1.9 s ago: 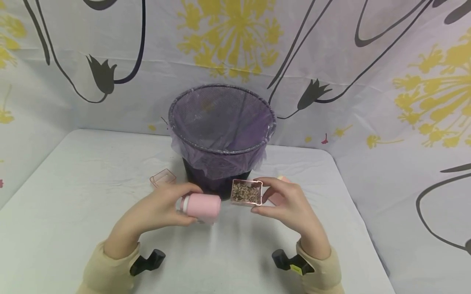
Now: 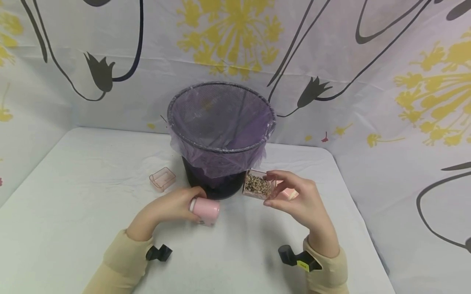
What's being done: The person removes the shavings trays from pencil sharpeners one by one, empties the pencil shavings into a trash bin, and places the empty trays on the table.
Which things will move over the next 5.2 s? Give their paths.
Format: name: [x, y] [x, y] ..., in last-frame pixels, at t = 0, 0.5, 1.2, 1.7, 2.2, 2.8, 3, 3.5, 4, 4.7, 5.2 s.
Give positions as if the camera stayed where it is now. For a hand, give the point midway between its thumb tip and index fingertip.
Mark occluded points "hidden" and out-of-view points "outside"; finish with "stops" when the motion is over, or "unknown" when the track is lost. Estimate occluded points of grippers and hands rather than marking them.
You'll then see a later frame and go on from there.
clear pink shavings tray: [259, 185] [259, 185] [258, 184] [263, 179] [269, 166] [267, 140] [265, 132] [264, 116] [258, 110] [254, 102] [253, 101]
left hand: [205, 210] [204, 209] [185, 171] [176, 143] [185, 137] stops
right hand: [270, 190] [271, 190] [270, 189] [276, 182] [280, 170] [279, 147] [278, 138] [276, 123] [270, 115] [264, 105] [264, 105]

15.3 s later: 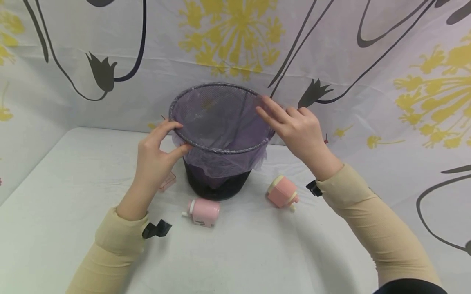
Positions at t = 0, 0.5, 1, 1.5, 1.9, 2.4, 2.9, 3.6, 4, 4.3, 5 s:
clear pink shavings tray: [262, 109] [262, 108] [263, 106] [268, 106] [276, 108] [284, 115] [288, 129] [284, 155] [272, 170] [265, 176] [257, 183]
left hand: [190, 138] [190, 138] [190, 137] [183, 132] [177, 138] [178, 152] [190, 173] [205, 198] [209, 205] [211, 208] [214, 211]
right hand: [271, 108] [272, 108] [274, 106] [279, 104] [288, 108] [297, 115] [301, 130] [296, 159] [283, 173] [276, 180] [267, 187]

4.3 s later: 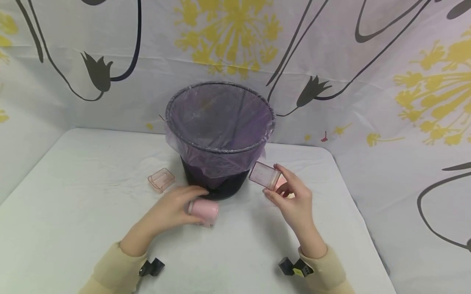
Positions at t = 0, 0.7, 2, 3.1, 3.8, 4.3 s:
clear pink shavings tray: [264, 176] [256, 183] [249, 196] [252, 206] stops
right hand: [275, 179] [266, 187] [258, 199] [261, 209] stops

